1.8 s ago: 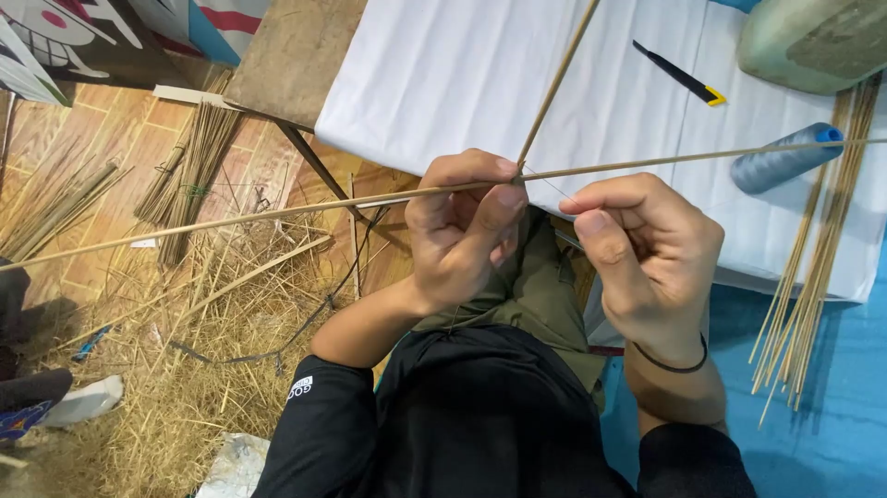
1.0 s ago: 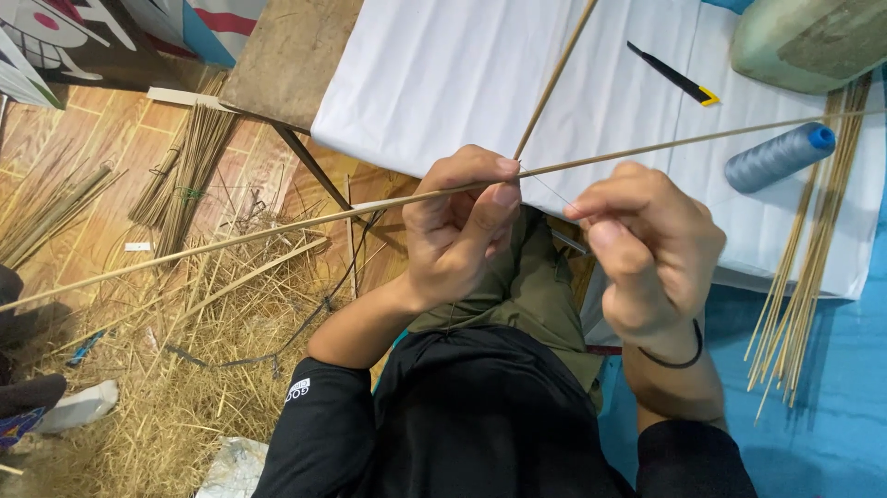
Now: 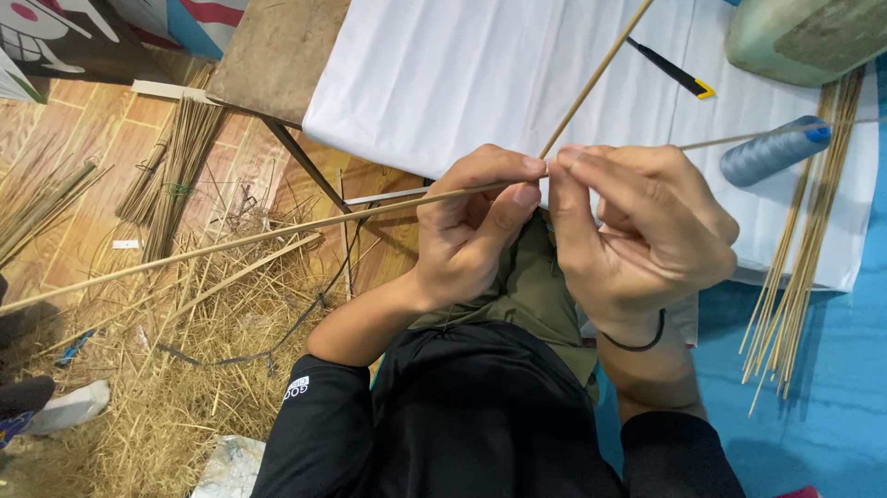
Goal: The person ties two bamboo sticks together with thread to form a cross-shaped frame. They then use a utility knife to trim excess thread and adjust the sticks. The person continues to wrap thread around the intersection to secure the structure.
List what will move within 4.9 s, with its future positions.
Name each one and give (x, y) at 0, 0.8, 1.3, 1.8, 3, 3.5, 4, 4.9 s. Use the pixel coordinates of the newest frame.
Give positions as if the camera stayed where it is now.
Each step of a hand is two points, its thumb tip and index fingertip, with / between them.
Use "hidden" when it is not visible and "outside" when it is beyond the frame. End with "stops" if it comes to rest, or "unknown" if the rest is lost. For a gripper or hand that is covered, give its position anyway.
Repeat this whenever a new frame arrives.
crossed bamboo stick frame: (535, 177) outside (567, 46) (557, 50) stops
thin blue-gray thread strand: (547, 167) hidden hidden (571, 32) (577, 22) (576, 31) (576, 34) (573, 38)
left hand: (524, 192)/(533, 170) outside (563, 46)/(562, 39) (555, 53)/(556, 45) (560, 50)/(566, 40) (561, 51)/(563, 52) (557, 61)/(562, 48) (558, 56)/(561, 34)
right hand: (551, 154)/(574, 155) outside (590, 14)/(586, 7) (582, 27)/(583, 19) (584, 18)/(582, 13) (582, 32)/(598, 27) (584, 32)/(607, 20) (581, 42)/(582, 35)

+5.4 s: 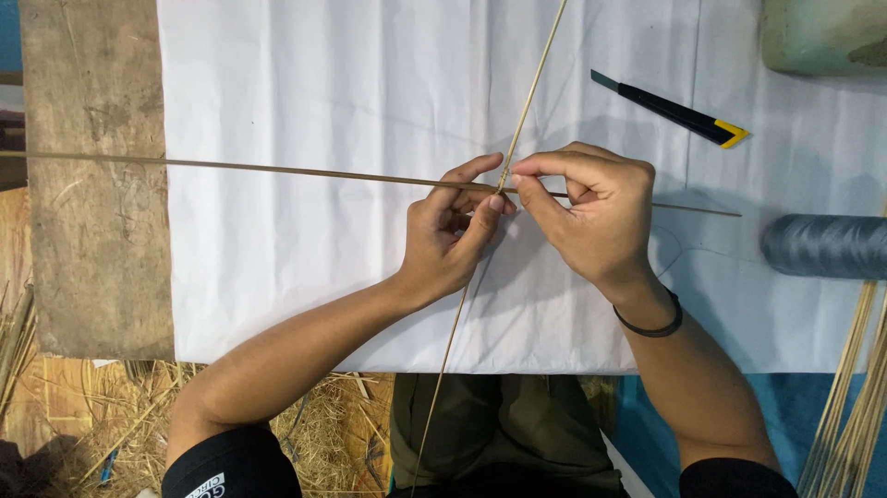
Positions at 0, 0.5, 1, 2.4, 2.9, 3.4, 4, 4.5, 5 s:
crossed bamboo stick frame: (499, 188) (497, 188) (489, 182) (490, 195) outside outside outside outside outside
thin blue-gray thread strand: (509, 174) (506, 177) (508, 177) (568, 236) outside outside outside outside outside
left hand: (494, 198)/(495, 157) (492, 198)/(498, 177) (483, 189)/(489, 168) (479, 222)/(475, 156) outside outside outside outside outside
right hand: (521, 172)/(518, 170) (513, 177)/(512, 175) (531, 186)/(523, 174) (626, 260)/(603, 250) outside outside outside outside outside

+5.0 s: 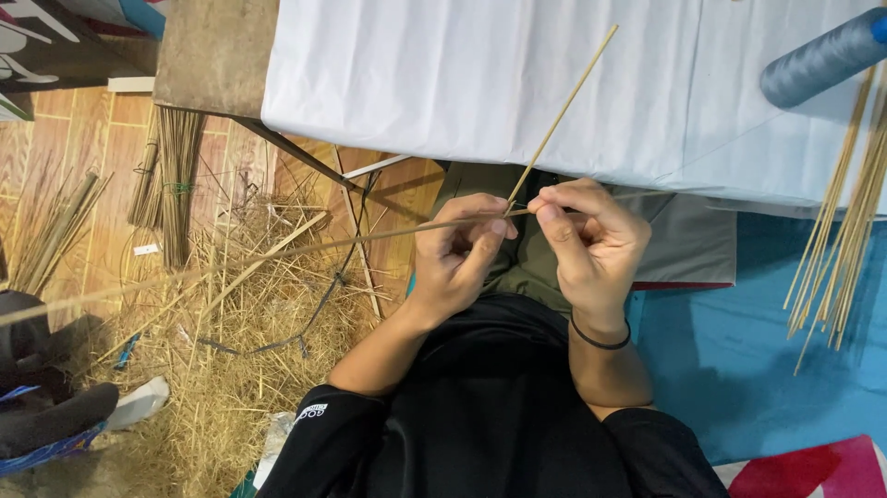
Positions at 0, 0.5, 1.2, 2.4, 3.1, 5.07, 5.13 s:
crossed bamboo stick frame: (504, 213) (509, 213) (513, 215) (503, 203) (471, 194) (442, 158) (450, 164)
thin blue-gray thread strand: (523, 205) (525, 202) (525, 204) (542, 217) (508, 220) hidden hidden
left hand: (496, 220)/(502, 201) (499, 218)/(510, 201) (504, 219)/(507, 185) (495, 209)/(503, 195) (473, 199)/(476, 182) (431, 163)/(454, 153) (438, 171)/(462, 162)
right hand: (541, 203)/(544, 192) (538, 197)/(540, 191) (538, 202)/(554, 206) (578, 232)/(559, 235) (552, 245)/(535, 254) (748, 70)/(755, 34) (726, 68)/(732, 29)

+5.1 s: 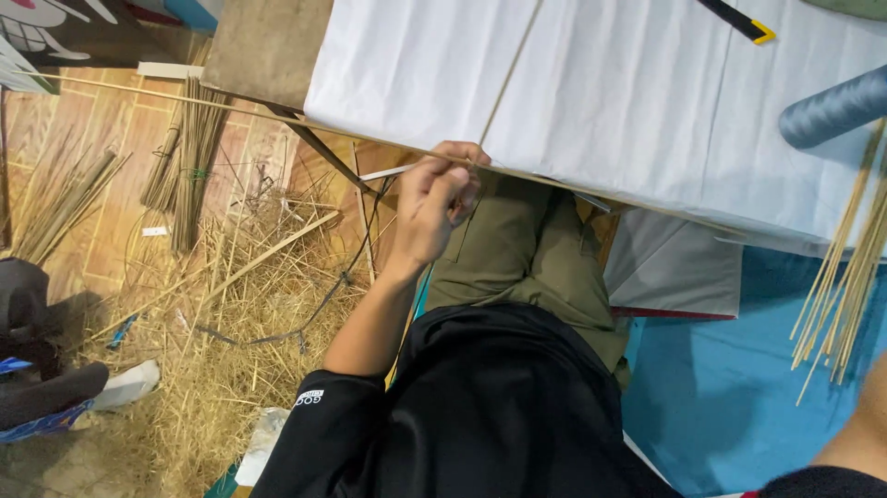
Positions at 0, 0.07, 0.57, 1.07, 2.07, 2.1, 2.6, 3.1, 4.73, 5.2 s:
crossed bamboo stick frame: (474, 165) (481, 171) (494, 192) (473, 183) (450, 179) (445, 180) (448, 207) (457, 210) (427, 84) (460, 106)
black and yellow utility knife: (729, 14) (729, 14) (729, 14) (729, 14) (710, 9) (709, 9) (597, 24) (625, 21) (662, 41) (662, 41)
thin blue-gray thread strand: hidden hidden (516, 181) hidden hidden hidden hidden hidden hidden (507, 129)
left hand: (464, 169)/(486, 161) (470, 176)/(492, 171) (499, 197)/(507, 188) (478, 182)/(482, 184) (461, 184)/(464, 183) (458, 185)/(462, 184) (473, 209)/(473, 201) (451, 206)/(448, 206) (424, 95)/(419, 92) (451, 112)/(454, 110)
right hand: (765, 112)/(773, 80) (745, 108)/(752, 73) (541, 166)/(531, 197) (611, 128)/(606, 144) unknown

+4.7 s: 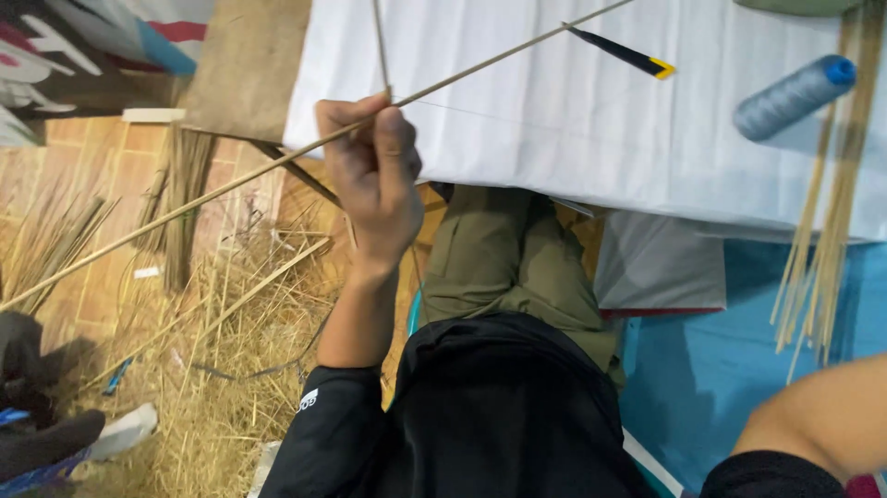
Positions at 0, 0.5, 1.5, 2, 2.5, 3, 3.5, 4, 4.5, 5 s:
crossed bamboo stick frame: (389, 108) (421, 126) (414, 166) (426, 168) (445, 172) (451, 171) (462, 172) (467, 165) (457, 166) (458, 163)
thin blue-gray thread strand: hidden (467, 143) (460, 163) (455, 172) (454, 152) (458, 155) (463, 158) (468, 159) (473, 167) (482, 178)
left hand: (387, 118)/(383, 116) (413, 132)/(417, 129) (406, 180)/(397, 141) (424, 185)/(418, 158) (441, 187)/(437, 157) (448, 185)/(443, 154) (460, 186)/(458, 151) (457, 183)/(460, 152) (450, 184)/(449, 169) (450, 181)/(449, 166)

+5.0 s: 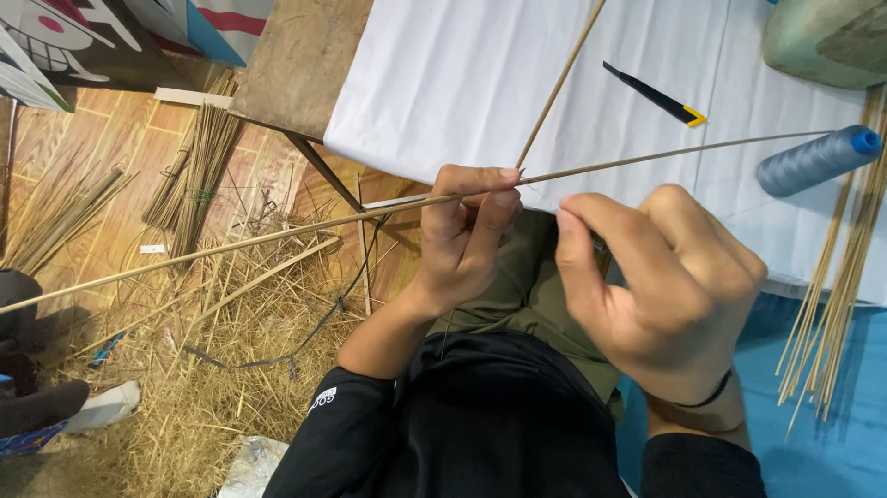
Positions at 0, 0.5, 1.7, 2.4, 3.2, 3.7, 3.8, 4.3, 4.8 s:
crossed bamboo stick frame: (517, 181) (517, 178) (490, 169) (509, 218) (520, 229) (514, 223) (512, 225) (513, 229) (518, 232)
thin blue-gray thread strand: (545, 198) (565, 230) (525, 200) (515, 224) (544, 239) (541, 239) (540, 239) (537, 240) (539, 232)
left hand: (506, 197)/(509, 183) (506, 191)/(512, 179) (487, 176)/(484, 170) (510, 225)/(503, 217) (520, 237)/(511, 231) (514, 228)/(506, 225) (513, 230)/(505, 226) (512, 233)/(506, 228) (515, 238)/(512, 230)
right hand: (575, 197)/(574, 207) (604, 261)/(602, 251) (570, 231)/(540, 231) (533, 240)/(512, 219) (568, 251)/(550, 262) (525, 252)/(516, 209) (528, 239)/(507, 227) (574, 255)/(553, 257) (567, 245)/(565, 241)

